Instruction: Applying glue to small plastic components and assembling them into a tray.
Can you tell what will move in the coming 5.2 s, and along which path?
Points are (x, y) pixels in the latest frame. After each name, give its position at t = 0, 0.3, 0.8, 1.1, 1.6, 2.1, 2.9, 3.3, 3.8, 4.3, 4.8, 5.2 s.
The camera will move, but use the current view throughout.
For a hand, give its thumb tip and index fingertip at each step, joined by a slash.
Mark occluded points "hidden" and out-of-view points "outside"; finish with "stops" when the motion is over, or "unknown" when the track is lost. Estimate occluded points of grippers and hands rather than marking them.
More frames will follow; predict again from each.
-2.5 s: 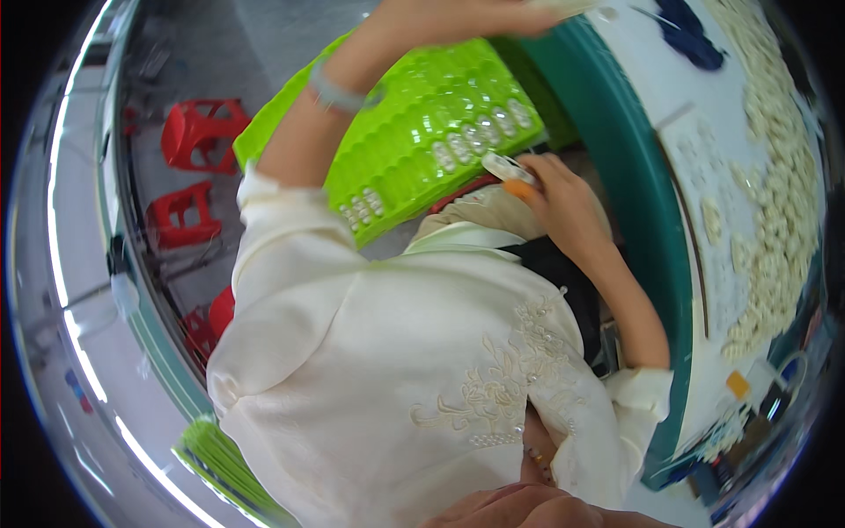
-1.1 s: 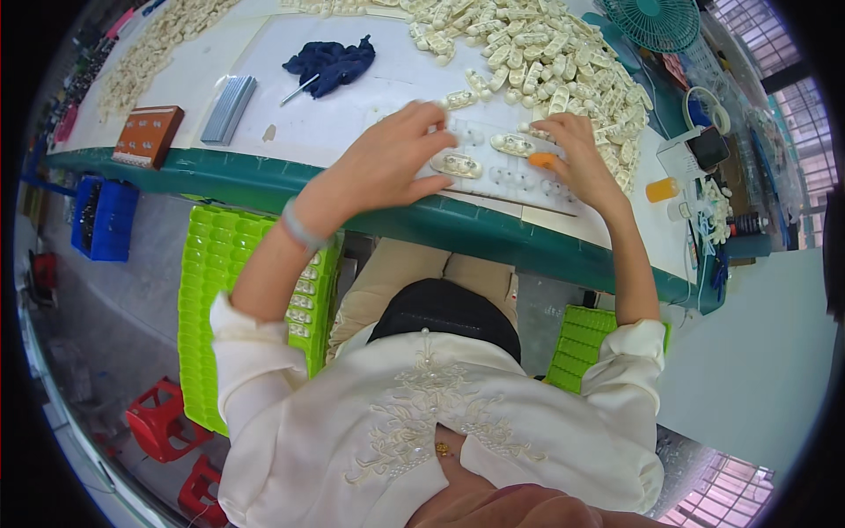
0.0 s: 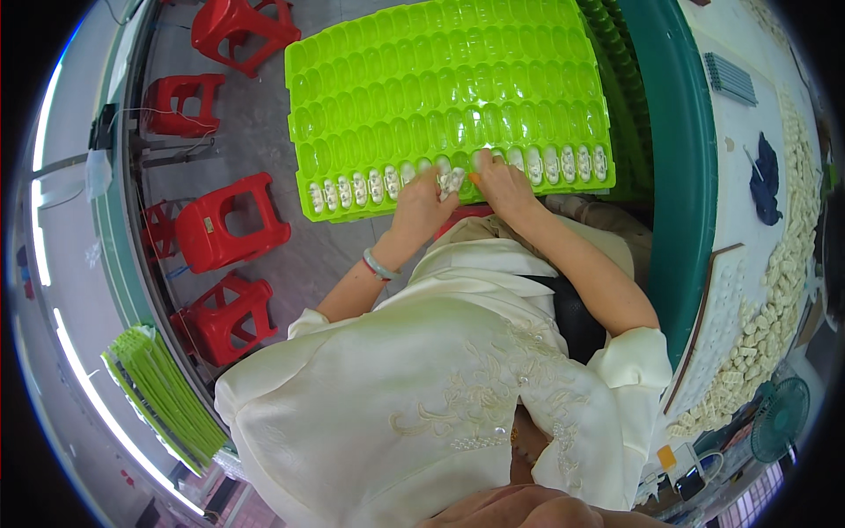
cream oval plastic component: hidden hidden hidden (743, 313) (748, 279) (740, 283) stops
cream oval plastic component: hidden hidden hidden (749, 330) (751, 328) (730, 326) stops
cream oval plastic component: hidden hidden hidden hidden hidden hidden (745, 257) (750, 270) (724, 295) stops
cream oval plastic component: hidden hidden hidden hidden hidden hidden (740, 344) (718, 322) (714, 335) stops
cream oval plastic component: hidden hidden hidden hidden hidden hidden (735, 353) (720, 339) (713, 362) stops
cream oval plastic component: (498, 158) (517, 165) hidden hidden hidden hidden hidden hidden hidden hidden hidden hidden
heap of cream plastic components: (772, 297) (772, 297) (772, 297) (772, 297) (772, 297) (772, 297) (772, 297) (772, 297) (772, 297) (772, 297) (772, 297) (825, 256)
left hand: (453, 196)/(441, 173) (464, 177)/(442, 145) (664, 193)/(685, 178) (740, 301)/(754, 293) (740, 267)/(748, 263) (758, 261)/(772, 259) (756, 278)/(753, 257) (741, 268)/(755, 257) (709, 284)/(726, 288) (753, 278)/(770, 277) (810, 152)/(801, 110) (810, 158)/(796, 130)
right hand: (475, 178)/(491, 165) (553, 218)/(565, 210) (665, 374)/(682, 368) (731, 332)/(752, 328) (731, 332)/(746, 320) (752, 293)/(769, 292) (727, 352)/(742, 340) (698, 345)/(714, 334) (701, 367)/(710, 361) (723, 355)/(729, 358) (796, 235)/(810, 237) (799, 183)/(809, 185)

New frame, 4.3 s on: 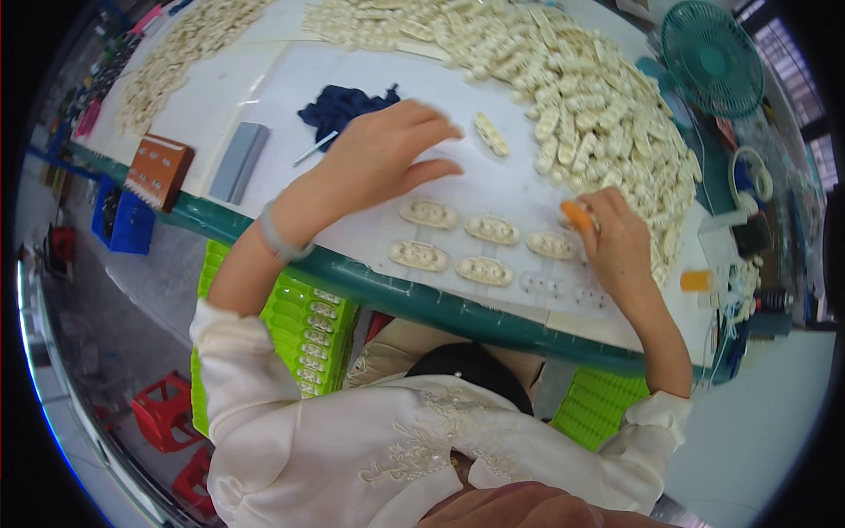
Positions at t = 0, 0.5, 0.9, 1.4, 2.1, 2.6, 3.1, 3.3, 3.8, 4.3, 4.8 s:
cream oval plastic component: hidden hidden hidden hidden hidden hidden hidden hidden hidden (535, 233) (544, 283)
cream oval plastic component: hidden hidden hidden hidden (618, 102) (639, 118) (612, 124) (598, 135) (634, 194) (606, 260) (615, 285)
heap of cream plastic components: (581, 99) (581, 99) (469, 30) (528, 79) (528, 75) (542, 84) (559, 90) (584, 143) stops
left hand: (440, 175)/(446, 138) outside outside (488, 2)/(476, 5) outside (460, 34)/(450, 20) (558, 115)/(551, 44) (586, 158)/(591, 95) (507, 148)/(521, 130) (524, 257)/(552, 223) (521, 298)/(547, 270)
right hand: (558, 215)/(570, 200) (462, 29)/outside (419, 5)/outside (495, 28)/(502, 13) (604, 111)/(614, 90) (631, 125)/(639, 109) (632, 110)/(614, 100) (614, 118)/(596, 106) (624, 198)/(614, 186) (594, 268)/(590, 243) (604, 305)/(611, 270)

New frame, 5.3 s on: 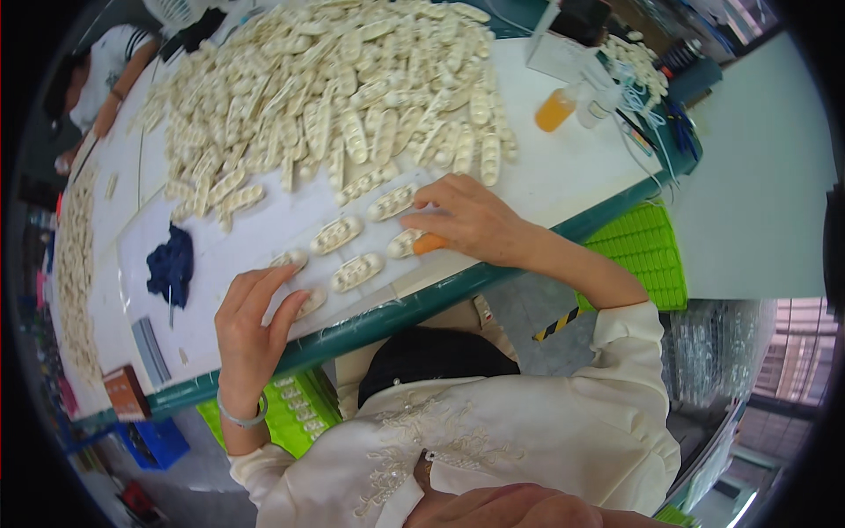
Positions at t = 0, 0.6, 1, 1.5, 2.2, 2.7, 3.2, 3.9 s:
clear glue bottle with green nozzle: (594, 111) (607, 103) (594, 175) (435, 137) (478, 127) (404, 179) (287, 259) (301, 246)
cream oval plastic component: (289, 261) (289, 261) (289, 261) (289, 261) (250, 290) (243, 294) stops
cream oval plastic component: (432, 218) (421, 235) (421, 235) (421, 235) (421, 235) hidden hidden hidden
left hand: (297, 297)/(287, 270) (189, 215)/(186, 207) (190, 217)/(186, 204) (218, 262)/(208, 232) (252, 301)/(241, 281) (189, 243)/(189, 233) (184, 228)/(182, 226) (195, 236)/(195, 234)
right hand: (432, 242)/(412, 223) (600, 115)/(610, 99) (626, 188)/(558, 143) (470, 133)/(410, 122) (508, 129)/(458, 99) (393, 178)/(392, 146) (269, 282)/(264, 237) (285, 268)/(272, 230)

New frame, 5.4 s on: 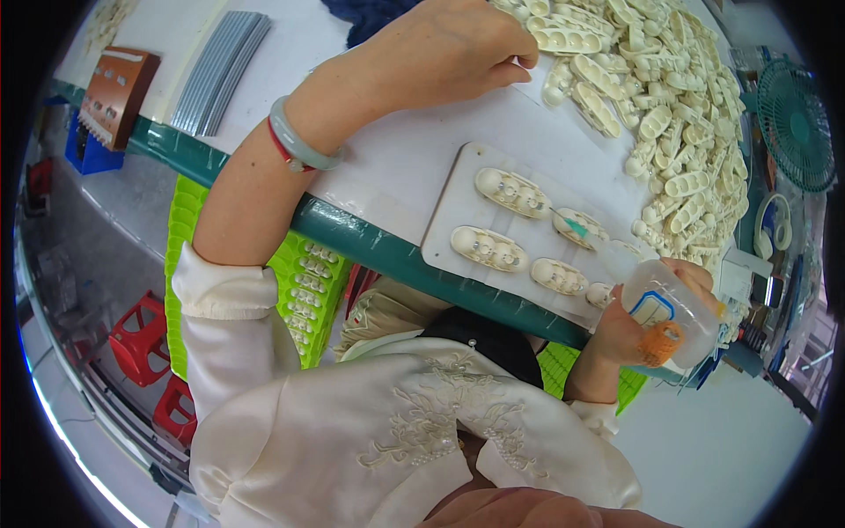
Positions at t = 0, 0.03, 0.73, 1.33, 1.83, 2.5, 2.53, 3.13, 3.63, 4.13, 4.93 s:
clear glue bottle with green nozzle: (667, 309) (663, 310) (685, 333) (657, 326) (657, 330) (663, 345) (663, 345) (676, 357) (680, 357) (680, 362) (675, 377)
left hand: (527, 79)/(523, 65) (524, 79)/(525, 65) (513, 76)/(521, 63) (502, 72)/(508, 57) outside outside outside outside outside outside outside
right hand: (647, 301)/(670, 266) (653, 306)/(672, 272) (682, 339)/(691, 298) (649, 303)/(664, 298) (654, 312)/(663, 296) (659, 321)/(672, 320) (659, 320)/(672, 319) (673, 340)/(684, 331) (680, 353)/(688, 337) (681, 358)/(689, 343) (686, 387)/(688, 368)

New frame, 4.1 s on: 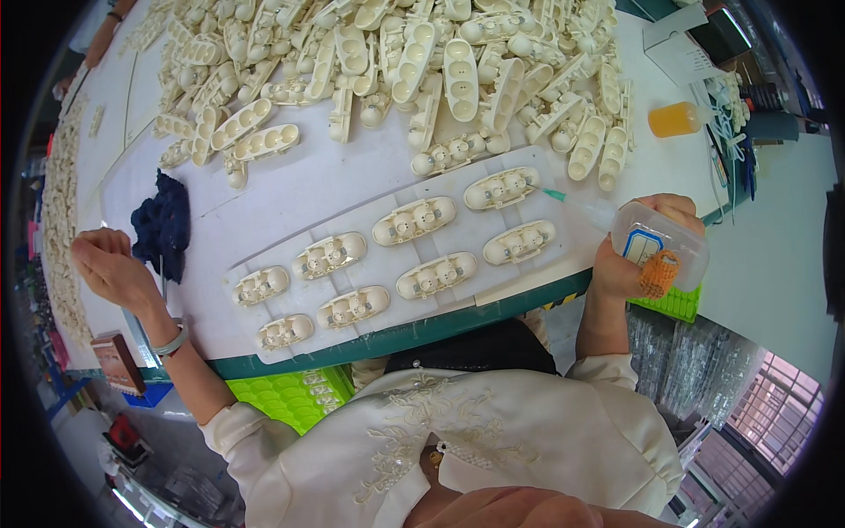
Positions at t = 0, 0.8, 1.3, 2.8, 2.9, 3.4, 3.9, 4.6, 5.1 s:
clear glue bottle with green nozzle: (656, 244) (658, 272) (416, 366) (509, 335) (501, 335) (538, 319) (555, 305) (609, 270) (602, 296)
left hand: (73, 235)/(106, 255) (110, 201)/(91, 196) (98, 189)/(105, 183) (104, 187)/(123, 193) (107, 183)/(127, 192) (126, 187)/(142, 192) (137, 221)/(170, 279) (136, 231)/(161, 272) (148, 209)/(155, 178)
right hand: (648, 241)/(657, 204) (677, 285)/(677, 240) (401, 357)/(395, 337) (484, 361)/(507, 279) (466, 349)/(497, 285) (508, 339)/(539, 268) (511, 261)/(549, 273) (592, 251)/(602, 232) (578, 332)/(599, 244)

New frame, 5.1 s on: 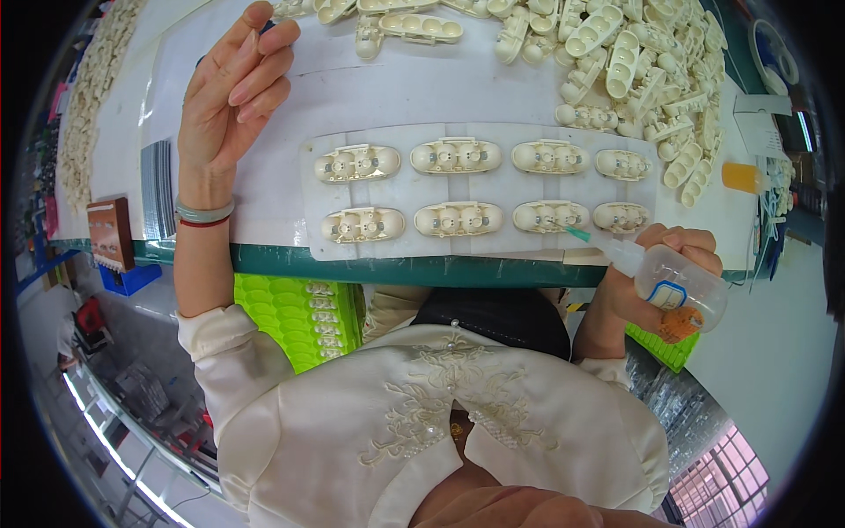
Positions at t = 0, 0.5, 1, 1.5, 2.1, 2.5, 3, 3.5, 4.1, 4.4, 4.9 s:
clear glue bottle with green nozzle: (677, 285) (669, 286) (687, 282) (679, 281) (701, 285) (708, 291) (711, 294) (754, 232) hidden hidden hidden
thin gray stick: hidden hidden hidden hidden hidden hidden hidden hidden (225, 118) (244, 117) (506, 314)
left hand: (242, 43)/(266, 14) (234, 40)/(258, 6) (206, 28)/(230, 8) (183, 28)/(195, 14) (173, 35)/(185, 13) (157, 34)/(179, 23) (160, 33)/(181, 32) (190, 44)/(201, 31) (225, 127)/(207, 123) (229, 147)/(235, 140) (513, 340)/(524, 324)
right hand: (663, 306)/(676, 244) (660, 255)/(666, 246) (668, 260)/(686, 236) (665, 284)/(679, 239) (699, 290)/(704, 248) (711, 295)/(708, 262) (713, 292)/(710, 267) (756, 235)/(774, 234) (743, 184)/(765, 191) (778, 273)/(793, 267) (536, 322)/(510, 311)

